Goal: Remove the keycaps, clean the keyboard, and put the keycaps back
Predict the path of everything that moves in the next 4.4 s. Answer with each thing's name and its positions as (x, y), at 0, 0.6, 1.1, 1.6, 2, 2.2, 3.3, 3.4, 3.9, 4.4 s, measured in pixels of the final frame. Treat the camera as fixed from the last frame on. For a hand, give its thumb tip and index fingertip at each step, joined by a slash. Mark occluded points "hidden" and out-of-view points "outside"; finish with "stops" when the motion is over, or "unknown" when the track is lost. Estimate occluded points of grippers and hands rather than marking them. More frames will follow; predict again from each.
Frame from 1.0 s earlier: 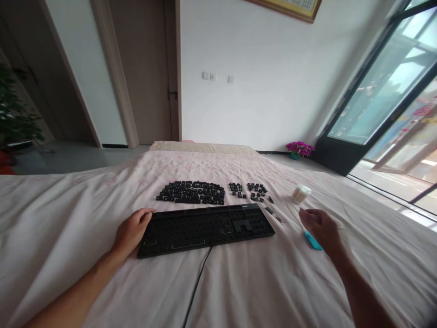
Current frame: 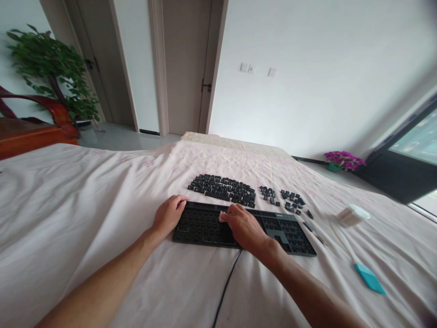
pink cleaning cloth: (223, 217) (225, 220) (229, 232) (228, 205) (214, 212) (213, 215) (196, 227) (196, 232) (256, 240) (249, 245)
left hand: (184, 202)/(188, 201) (183, 202)/(188, 201) (183, 202)/(188, 202) (209, 209)/(211, 212) (214, 210)/(214, 208) (209, 207)/(210, 207) (189, 204)/(192, 202) stops
right hand: (230, 220)/(220, 221) (233, 221)/(223, 222) (234, 231)/(227, 236) (233, 196)/(235, 201) (217, 208)/(219, 210) unknown

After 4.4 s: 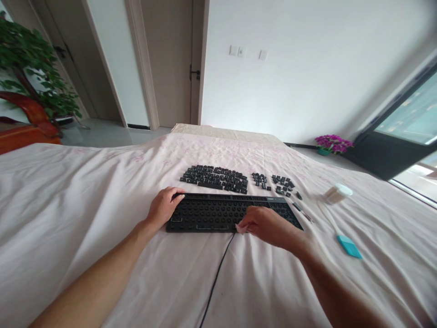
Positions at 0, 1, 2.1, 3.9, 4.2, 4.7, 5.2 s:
pink cleaning cloth: (241, 228) (263, 205) hidden (329, 238) stops
clear cotton swab container: (337, 193) (337, 193) (337, 193) hidden (337, 197) (340, 195) (298, 189)
left hand: (182, 195)/(185, 193) (182, 194)/(185, 194) (182, 195)/(184, 194) (182, 195)/(184, 194) (182, 195)/(184, 192) (182, 194)/(184, 190) (211, 199)/(211, 187)
right hand: (248, 225)/(240, 231) (264, 203)/(260, 205) unknown

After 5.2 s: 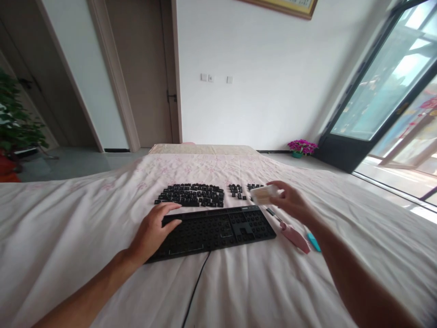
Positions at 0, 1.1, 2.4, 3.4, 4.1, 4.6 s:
clear cotton swab container: (264, 195) (193, 237) (183, 224) stops
left hand: (179, 219)/(180, 206) (196, 248)/(195, 234) (191, 232)/(191, 216) (191, 232)/(190, 216) (189, 231)/(191, 217) (187, 228)/(189, 215)
right hand: (271, 199)/(267, 186) (201, 239)/(195, 226) (201, 222)/(200, 224) (201, 215)/(199, 219) (199, 217)/(197, 221) (199, 216)/(196, 221)

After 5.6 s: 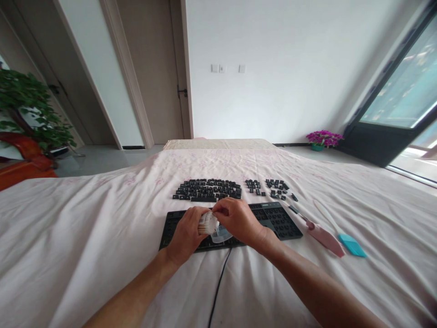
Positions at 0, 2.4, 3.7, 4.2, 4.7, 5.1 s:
clear cotton swab container: (207, 224) (329, 201) stops
left hand: (209, 226)/(210, 213) (168, 204)/(169, 202) (169, 207)/(172, 204) stops
right hand: (220, 213)/(214, 214) (328, 188)/(339, 179) (232, 223)/(232, 226) unknown

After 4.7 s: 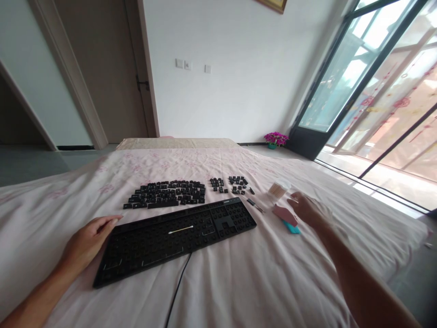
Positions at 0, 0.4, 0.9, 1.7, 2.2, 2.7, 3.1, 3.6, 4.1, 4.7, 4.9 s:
cotton swab: hidden hidden hidden (144, 213) (146, 221) (157, 219) (168, 216) (180, 215) (178, 216) (200, 209) (196, 209)

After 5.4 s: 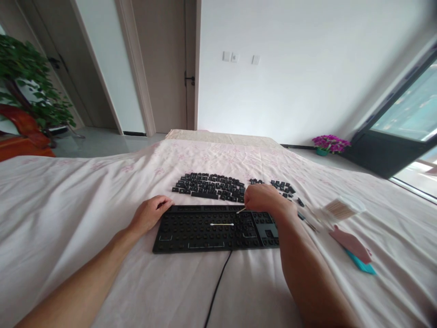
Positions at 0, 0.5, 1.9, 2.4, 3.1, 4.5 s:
cotton swab: (241, 210) (253, 205) (185, 206) (191, 205) (200, 203) (195, 204)
right hand: (252, 204)/(248, 203) (259, 202)/(256, 205) (197, 202)/(192, 206) (200, 203)/(197, 208) (209, 199)/(204, 204) (196, 203)/(194, 208)

